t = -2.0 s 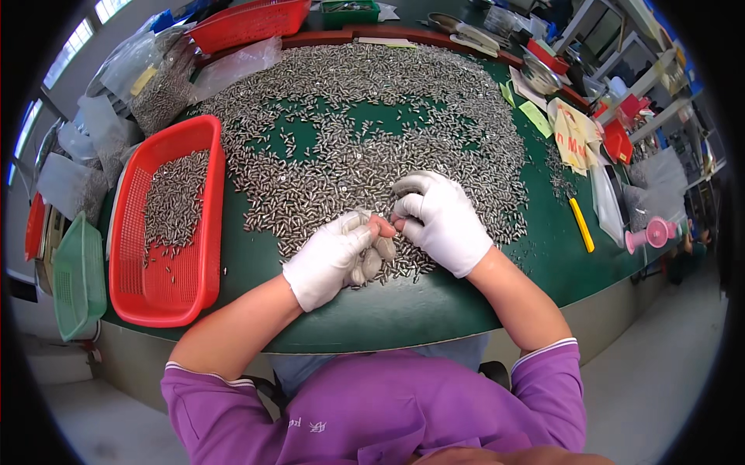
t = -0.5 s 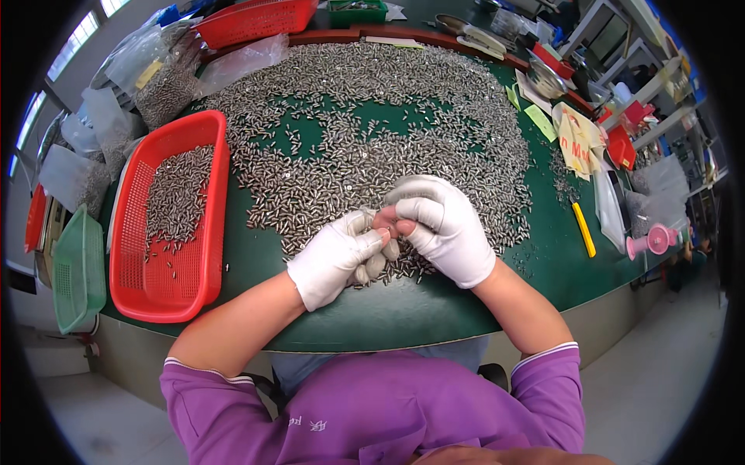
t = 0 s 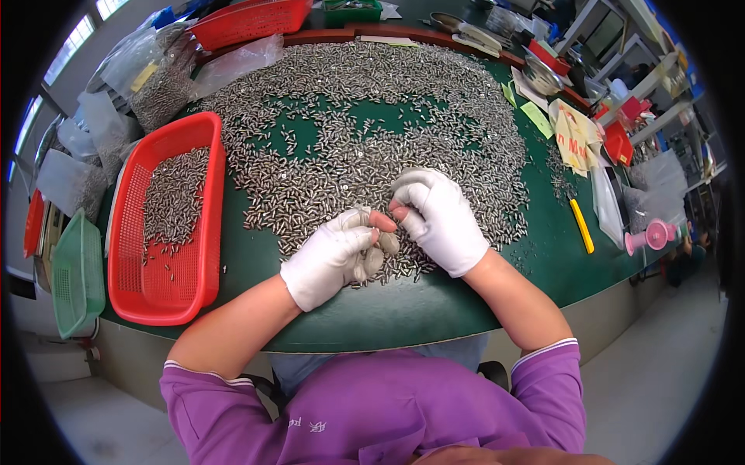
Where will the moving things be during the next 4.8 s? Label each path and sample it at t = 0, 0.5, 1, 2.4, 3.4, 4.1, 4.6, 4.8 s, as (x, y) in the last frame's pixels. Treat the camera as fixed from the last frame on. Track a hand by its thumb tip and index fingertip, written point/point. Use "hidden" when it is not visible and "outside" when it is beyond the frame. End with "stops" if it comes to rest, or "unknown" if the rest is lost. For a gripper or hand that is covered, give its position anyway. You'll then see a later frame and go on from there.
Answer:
handful of small silver metal pieces: (374, 238) (377, 237) (375, 236) (378, 241) (357, 232) (367, 237) stops
left hand: (379, 225)/(389, 227) (385, 227)/(389, 230) (380, 225)/(387, 227) (384, 229)/(390, 232) (363, 210)/(378, 220) (378, 222)/(385, 230) (371, 219)/(387, 229) (372, 218)/(383, 230)
right hand: (397, 214)/(400, 206) (393, 227)/(405, 208) (400, 219)/(398, 205) (395, 237)/(386, 216) (422, 213)/(423, 205) (407, 222)/(394, 195) (426, 207)/(428, 198) (419, 214)/(424, 207)

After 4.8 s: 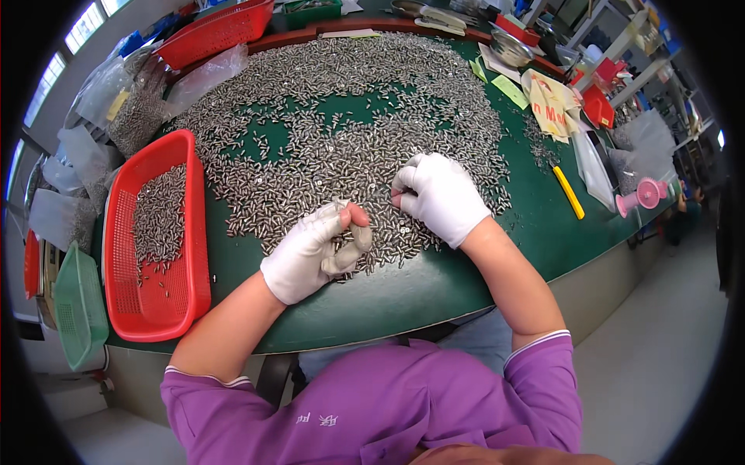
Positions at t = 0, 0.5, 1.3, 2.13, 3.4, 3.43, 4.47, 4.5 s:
left hand: (347, 210)/(360, 221) (366, 225)/(369, 227) (364, 226)/(368, 221) (355, 214)/(366, 222) (339, 213)/(348, 222) (339, 214)/(350, 221) (366, 212)/(368, 223) (364, 210)/(367, 221)
right hand: (398, 200)/(402, 193) (376, 220)/(375, 206) (370, 232)/(363, 219) (373, 215)/(371, 202) (401, 185)/(397, 164) (399, 185)/(395, 169) (369, 234)/(371, 218) (372, 224)/(372, 206)

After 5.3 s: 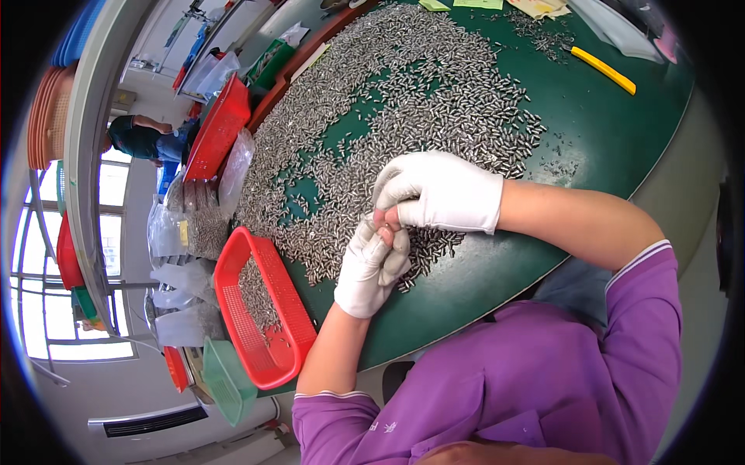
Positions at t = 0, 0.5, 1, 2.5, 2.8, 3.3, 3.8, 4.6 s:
right hand: (393, 220)/(384, 209) (419, 188)/(422, 182) (404, 197)/(405, 188) (412, 204)/(413, 193) (395, 199)/(396, 191) (423, 180)/(417, 164) (390, 206)/(367, 196) (412, 179)/(411, 174)

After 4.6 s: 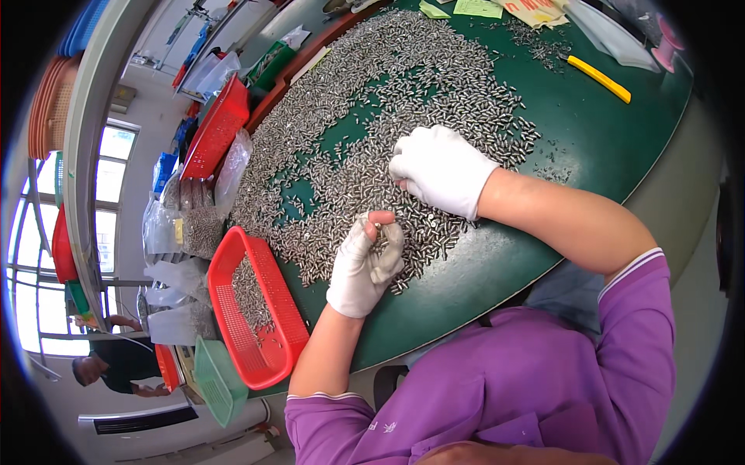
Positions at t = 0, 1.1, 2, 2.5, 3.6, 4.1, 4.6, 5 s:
right hand: (408, 183)/(407, 178) (386, 222)/(381, 214) (393, 173)/(386, 165) (376, 221)/(363, 208) (408, 188)/(412, 179) (392, 213)/(390, 202) (415, 197)/(415, 189) (404, 201)/(407, 194)

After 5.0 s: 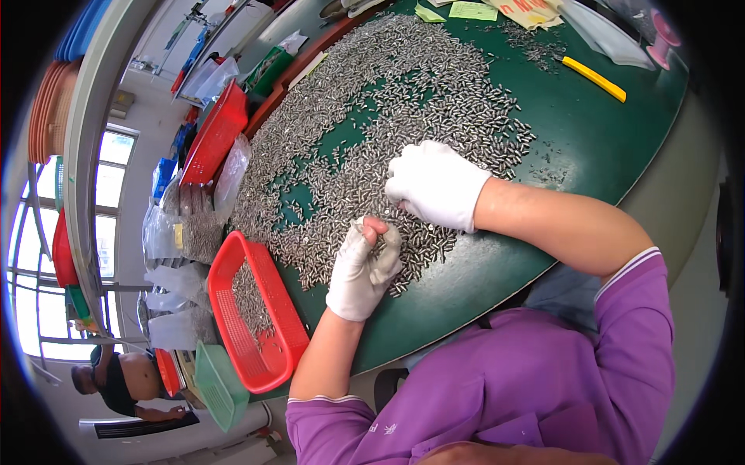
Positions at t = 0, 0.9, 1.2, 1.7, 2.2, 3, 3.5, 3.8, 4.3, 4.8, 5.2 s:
handful of small silver metal pieces: (377, 241) (378, 240) (377, 239) (377, 240) (383, 243) (375, 241) (375, 228) (391, 210) stops
left hand: (363, 229)/(377, 226) (371, 228)/(380, 223) (363, 227)/(379, 223) (364, 228)/(377, 226) (377, 230)/(388, 225) (362, 226)/(378, 226) (369, 216)/(375, 209) (390, 196)/(399, 194) (382, 197)/(394, 195) (373, 193)/(390, 191) (383, 196)/(393, 187)
right hand: (402, 204)/(405, 197) (404, 198)/(395, 181) (414, 179)/(416, 176) (412, 199)/(416, 192) (388, 224)/(381, 217) (438, 159)/(438, 153) (409, 169)/(407, 162) (399, 200)/(389, 191) (424, 170)/(414, 156) (427, 177)/(422, 166) (416, 169)/(417, 156)

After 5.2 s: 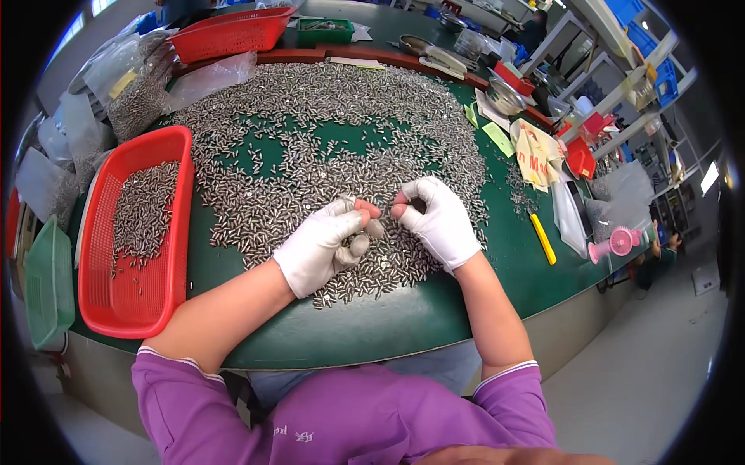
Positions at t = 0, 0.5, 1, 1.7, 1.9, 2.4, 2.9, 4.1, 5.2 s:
left hand: (366, 212)/(372, 211) (373, 219)/(374, 220) (361, 206)/(374, 215) (373, 221)/(377, 218) (375, 221)/(379, 218) (364, 210)/(369, 217) (376, 224)/(379, 219) (376, 228)/(373, 221) (362, 211)/(369, 219)
right hand: (394, 210)/(400, 201) (390, 217)/(386, 199) (401, 207)/(402, 204) (384, 218)/(388, 210) (378, 230)/(381, 212) (396, 219)/(398, 210) (379, 228)/(378, 212) (378, 233)/(372, 217) (391, 218)/(393, 206)

